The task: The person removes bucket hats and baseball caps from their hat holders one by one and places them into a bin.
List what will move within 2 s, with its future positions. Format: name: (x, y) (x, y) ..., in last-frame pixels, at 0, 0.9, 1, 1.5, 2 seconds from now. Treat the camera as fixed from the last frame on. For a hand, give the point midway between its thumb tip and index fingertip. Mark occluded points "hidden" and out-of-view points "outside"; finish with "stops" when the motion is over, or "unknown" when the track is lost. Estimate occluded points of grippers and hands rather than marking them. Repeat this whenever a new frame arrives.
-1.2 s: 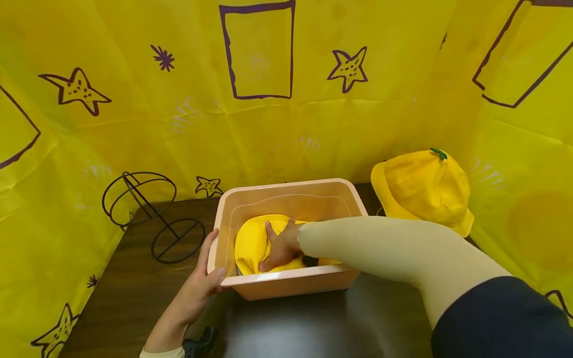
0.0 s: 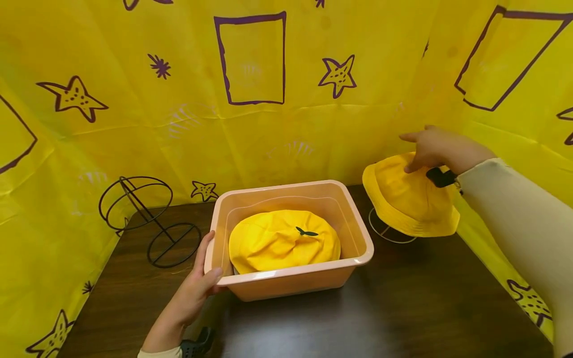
yellow bucket hat with green sprout: (411, 196) (411, 196) (412, 195) (430, 171) (443, 136)
right hand: (400, 153) (424, 162) (425, 162) (453, 132) (476, 94)

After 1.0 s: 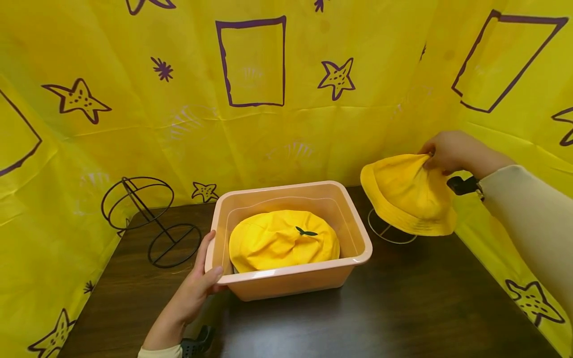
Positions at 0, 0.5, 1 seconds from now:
yellow bucket hat with green sprout: (408, 194) (426, 171) (438, 136)
right hand: (423, 162) (450, 133) (472, 96)

